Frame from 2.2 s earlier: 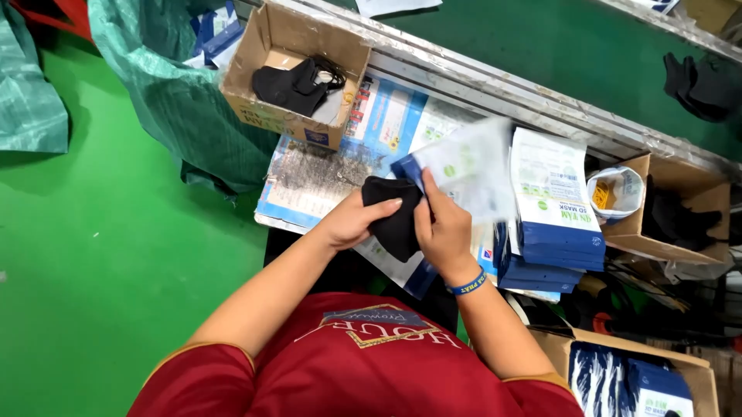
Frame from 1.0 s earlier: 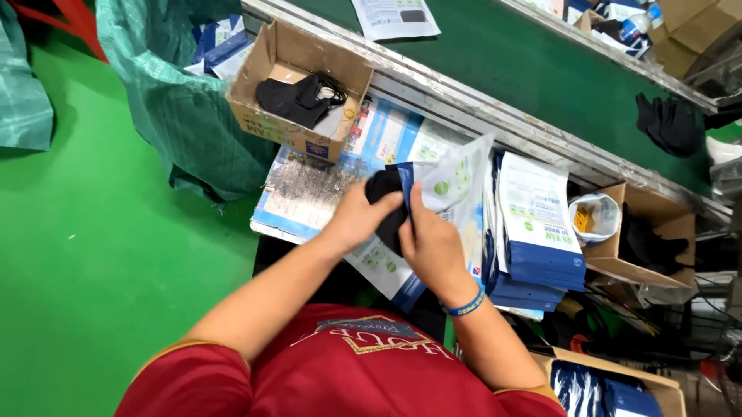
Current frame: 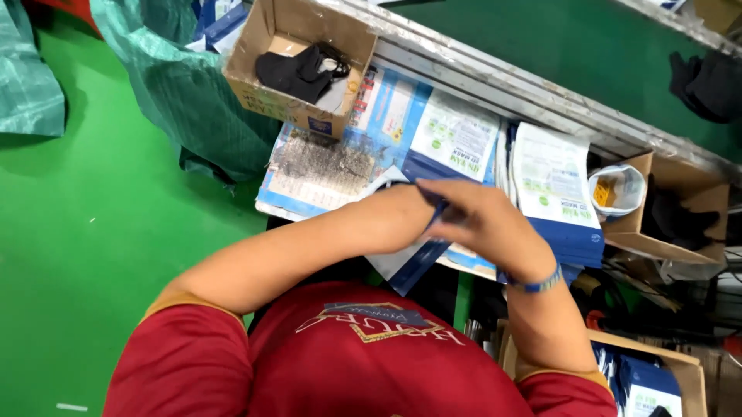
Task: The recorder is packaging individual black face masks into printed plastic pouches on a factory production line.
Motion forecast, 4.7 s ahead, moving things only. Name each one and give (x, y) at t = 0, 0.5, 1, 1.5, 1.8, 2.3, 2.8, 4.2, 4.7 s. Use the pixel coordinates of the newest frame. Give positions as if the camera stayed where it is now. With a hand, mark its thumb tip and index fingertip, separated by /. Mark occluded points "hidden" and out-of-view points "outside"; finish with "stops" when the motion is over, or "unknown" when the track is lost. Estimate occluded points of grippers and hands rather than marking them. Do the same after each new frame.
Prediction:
white and blue printed pouch: (431, 220) (450, 224) (449, 65) (371, 13) stops
white and blue printed pouch: (400, 253) (400, 253) (400, 253) (384, 235) (441, 154) (447, 160) stops
stack of black face masks: (707, 85) (707, 85) (707, 85) (707, 85) (707, 85) outside outside (572, 131) (450, 243)
left hand: (420, 236)/(425, 226) (439, 189)/(433, 178) (403, 20)/(392, 28) (344, 188)/(336, 162) (341, 182)/(336, 164) (343, 188)/(341, 165) (352, 210)/(350, 189) (399, 194)/(397, 118) (387, 229)/(386, 191)
right hand: (431, 234)/(423, 186) (472, 190)/(467, 185) (548, 199)/(560, 181) (399, 226)/(409, 215) (457, 163)/(472, 164) (617, 75)/(651, 79) (498, 53)/(523, 45) (434, 206)/(429, 176) (397, 234)/(403, 210)

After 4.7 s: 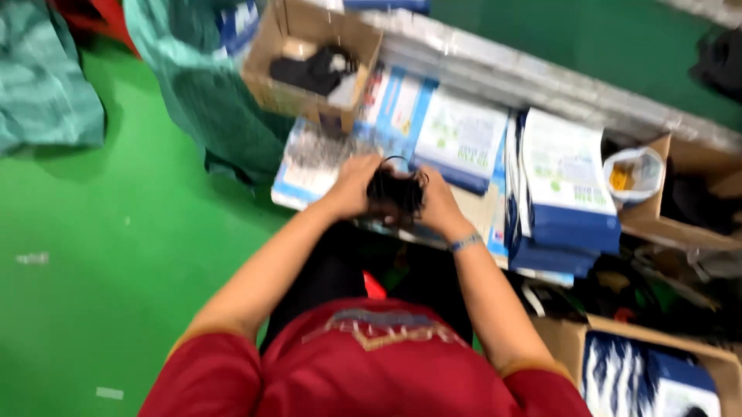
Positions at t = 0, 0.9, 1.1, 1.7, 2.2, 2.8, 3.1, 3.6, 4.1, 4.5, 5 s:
white and blue printed pouch: (460, 139) (462, 139) (436, 172) (441, 167) (442, 224) (415, 241) (428, 284) (421, 288) (429, 207) outside outside
stack of black face masks: (397, 191) (369, 190) (414, 241) (416, 267) (398, 217) hidden hidden hidden hidden hidden hidden
left hand: (393, 206)/(391, 168) (357, 208)/(361, 196) (393, 234)/(411, 197) (400, 266)/(400, 246) (395, 203)/(410, 184) (397, 220)/(421, 222) (408, 303)/(404, 302) (407, 282)/(403, 269) (405, 179)/(407, 178) (378, 133)/(381, 116) (369, 182)/(362, 161)
right hand: (404, 211)/(409, 187) (463, 187)/(457, 172) (435, 215)/(432, 201) (425, 193)/(416, 178) (442, 188)/(434, 182) (370, 278)/(355, 244) (416, 303)/(402, 265) (432, 263)/(430, 257) (519, 218)/(511, 210) (455, 205)/(465, 191) (455, 202)/(477, 185)

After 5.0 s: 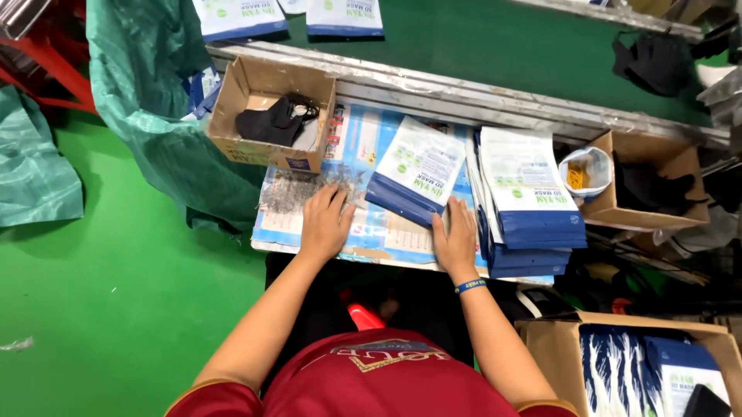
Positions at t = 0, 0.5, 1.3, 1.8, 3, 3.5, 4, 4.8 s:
stack of black face masks: (652, 61) (652, 61) (652, 61) (536, 26) (408, 136) (355, 245) (373, 241) (328, 210)
left hand: (352, 209)/(343, 190) (349, 211)/(341, 194) (353, 209)/(347, 189) (355, 205)/(347, 187) (389, 168)/(384, 120) (358, 254)/(353, 211) (366, 240)/(364, 217) (306, 206)/(306, 204)
right hand: (435, 217)/(453, 198) (430, 219)/(446, 199) (470, 162)/(482, 123) (528, 54)/(545, 46) (418, 182)/(412, 160) (364, 258)/(368, 222) (379, 248)/(374, 228) (411, 206)/(410, 198)

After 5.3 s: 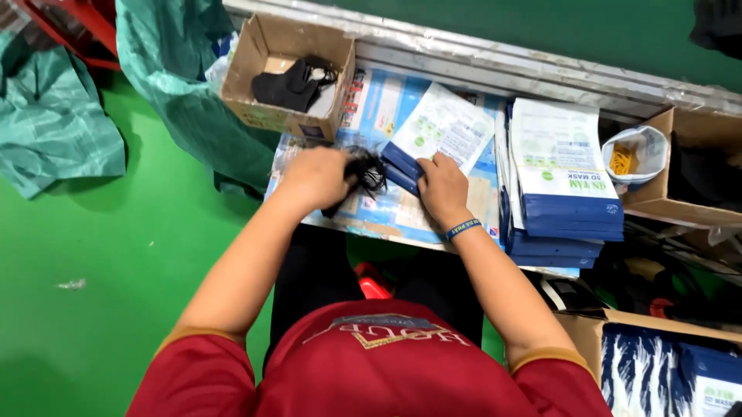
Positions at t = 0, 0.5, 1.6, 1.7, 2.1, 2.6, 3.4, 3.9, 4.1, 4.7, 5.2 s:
white and blue printed pouch: (438, 139) (444, 132) (462, 150) (452, 137) (426, 238) (430, 277) outside outside stops
stack of black face masks: (354, 177) (409, 230) (376, 165) (380, 170) hidden hidden hidden hidden hidden hidden hidden
stack of black face masks: hidden hidden outside outside outside outside outside outside outside (402, 115) (386, 194)
left hand: (355, 180)/(348, 171) (412, 220)/(419, 200) (395, 152)/(391, 146) (400, 170)/(409, 158) (415, 260)/(430, 244) (415, 262)/(420, 224) (354, 41)/(354, 27) (442, 12)/outside outside (396, 138)/(390, 90) (386, 210)/(380, 166)
right hand: (423, 174)/(420, 162) (450, 138)/(447, 130) (394, 182)/(398, 145) (408, 174)/(412, 137) (405, 286)/(386, 256) (431, 264)/(430, 259) (605, 31)/(646, 0) outside outside (436, 151)/(429, 121) (386, 206)/(392, 170)

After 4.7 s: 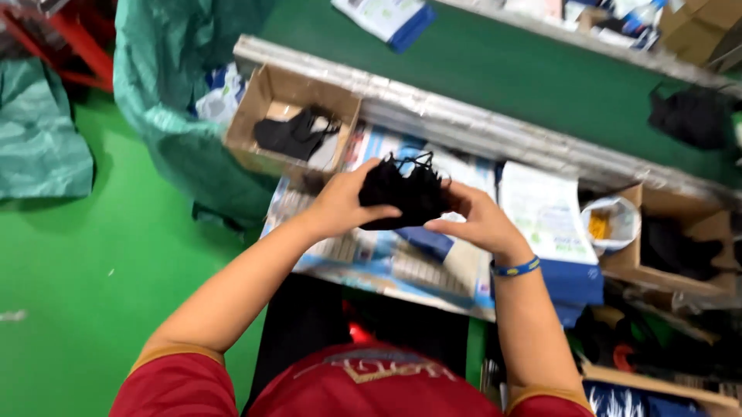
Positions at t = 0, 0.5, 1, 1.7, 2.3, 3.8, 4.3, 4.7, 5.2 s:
white and blue printed pouch: (431, 235) (431, 235) (431, 235) (440, 210) (432, 239) outside outside outside outside
stack of black face masks: (403, 192) (377, 261) (385, 284) (405, 281) (410, 262) hidden hidden hidden hidden
left hand: (395, 212)/(392, 162) (374, 274)/(372, 230) (364, 297)/(369, 268) (412, 273)/(421, 223) (408, 261)/(410, 245) (397, 348)/(403, 336) (398, 339)/(395, 328) (414, 349)/(398, 335) (425, 311)/(412, 306)
right hand: (432, 226)/(427, 194) (374, 269)/(383, 233) (387, 300)/(379, 282) (433, 218)/(439, 221) (438, 201)/(427, 198) (409, 336)/(408, 322) (427, 329)/(429, 324) (456, 329)/(449, 322) (477, 305)/(476, 294)

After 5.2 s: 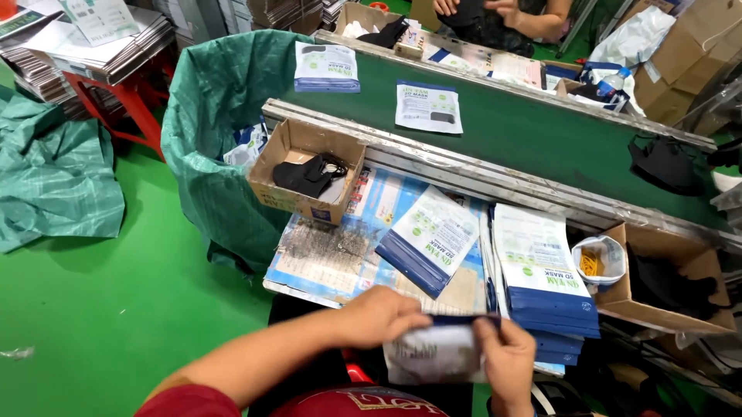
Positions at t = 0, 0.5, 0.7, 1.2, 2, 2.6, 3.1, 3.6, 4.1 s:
white and blue printed pouch: (438, 349) (379, 97) (366, 55) stops
stack of black face masks: (665, 166) (665, 166) (665, 166) (665, 166) (449, 107) (456, 114) (436, 210) (363, 288) (369, 284)
left hand: (423, 324)/(411, 324) (374, 194)/(367, 176) (379, 260)/(369, 230) (382, 263)/(376, 238) (399, 237)/(396, 222) (443, 130)/(421, 112) (412, 230)/(412, 189) (355, 292)/(356, 250) (369, 286)/(369, 253)
right hand: (472, 329)/(471, 320) (453, 298)/(455, 286) (424, 297)/(450, 276) (440, 283)/(461, 249) (448, 138)/(453, 138) (446, 146)/(470, 133) (444, 244)/(439, 230) (390, 307)/(387, 273) (384, 289)/(381, 265)

